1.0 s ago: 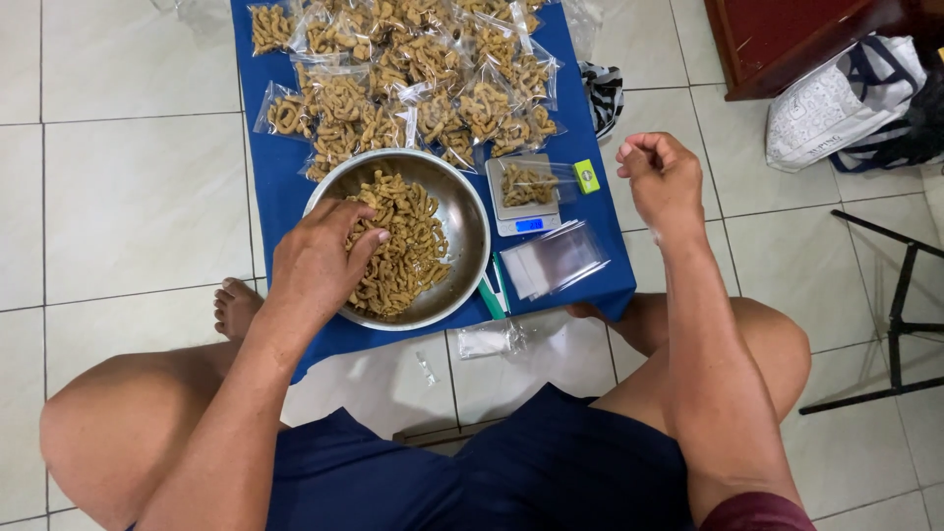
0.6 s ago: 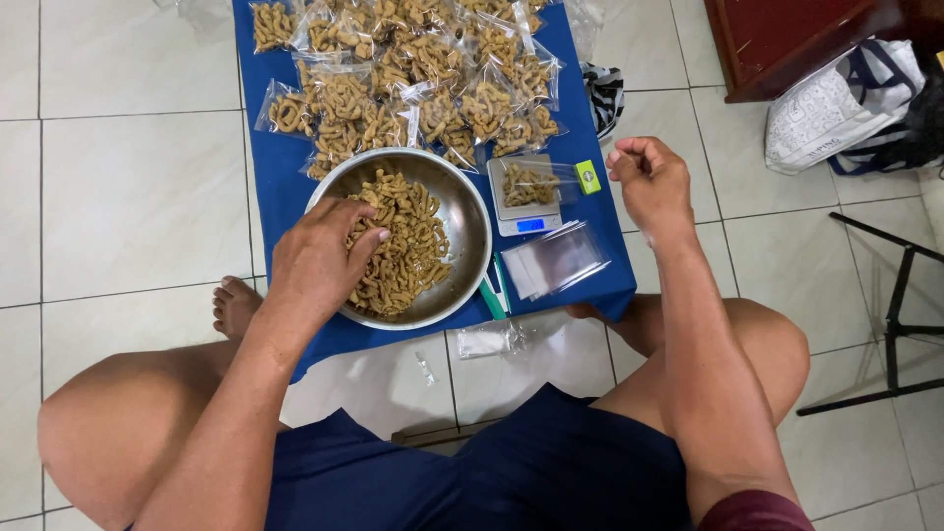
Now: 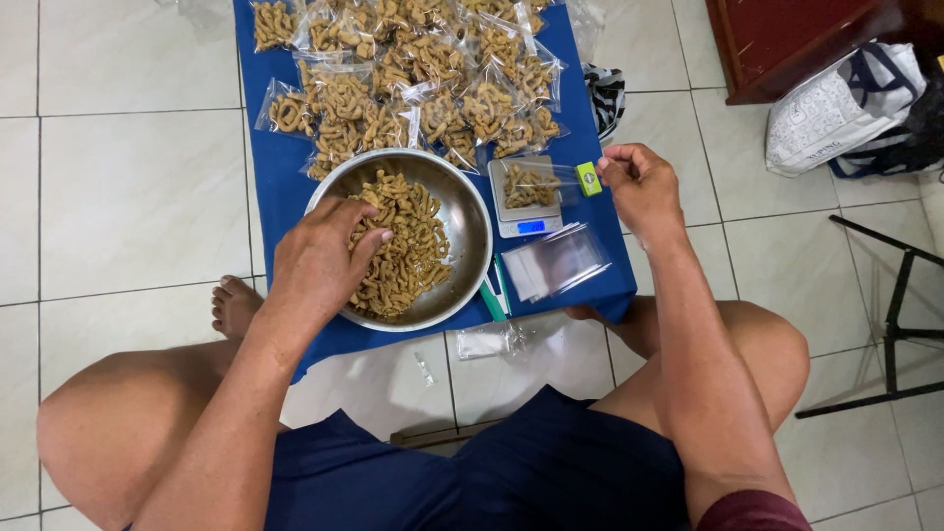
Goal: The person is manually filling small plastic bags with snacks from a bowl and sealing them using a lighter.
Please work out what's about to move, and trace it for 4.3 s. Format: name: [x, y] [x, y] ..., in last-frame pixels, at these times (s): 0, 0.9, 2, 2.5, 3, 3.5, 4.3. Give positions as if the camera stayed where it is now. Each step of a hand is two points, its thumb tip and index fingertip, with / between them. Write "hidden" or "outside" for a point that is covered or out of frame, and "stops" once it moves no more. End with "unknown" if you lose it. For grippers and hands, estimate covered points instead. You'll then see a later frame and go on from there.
small clear plastic bag of snacks: [534, 186] [537, 186] [538, 187] [539, 187] [536, 188] [474, 214] [416, 260]
left hand: [380, 232]/[373, 217] [378, 235]/[370, 220] [380, 237]/[371, 222] [381, 236]/[373, 221] [388, 242]/[379, 224] [438, 253]/[423, 198] [440, 280]/[443, 255]
right hand: [606, 164]/[604, 158] [591, 178]/[591, 167] [574, 181]/[580, 161] [573, 180]/[582, 162] [573, 179]/[583, 158] [519, 199]/[490, 136] [447, 255]/[446, 253]

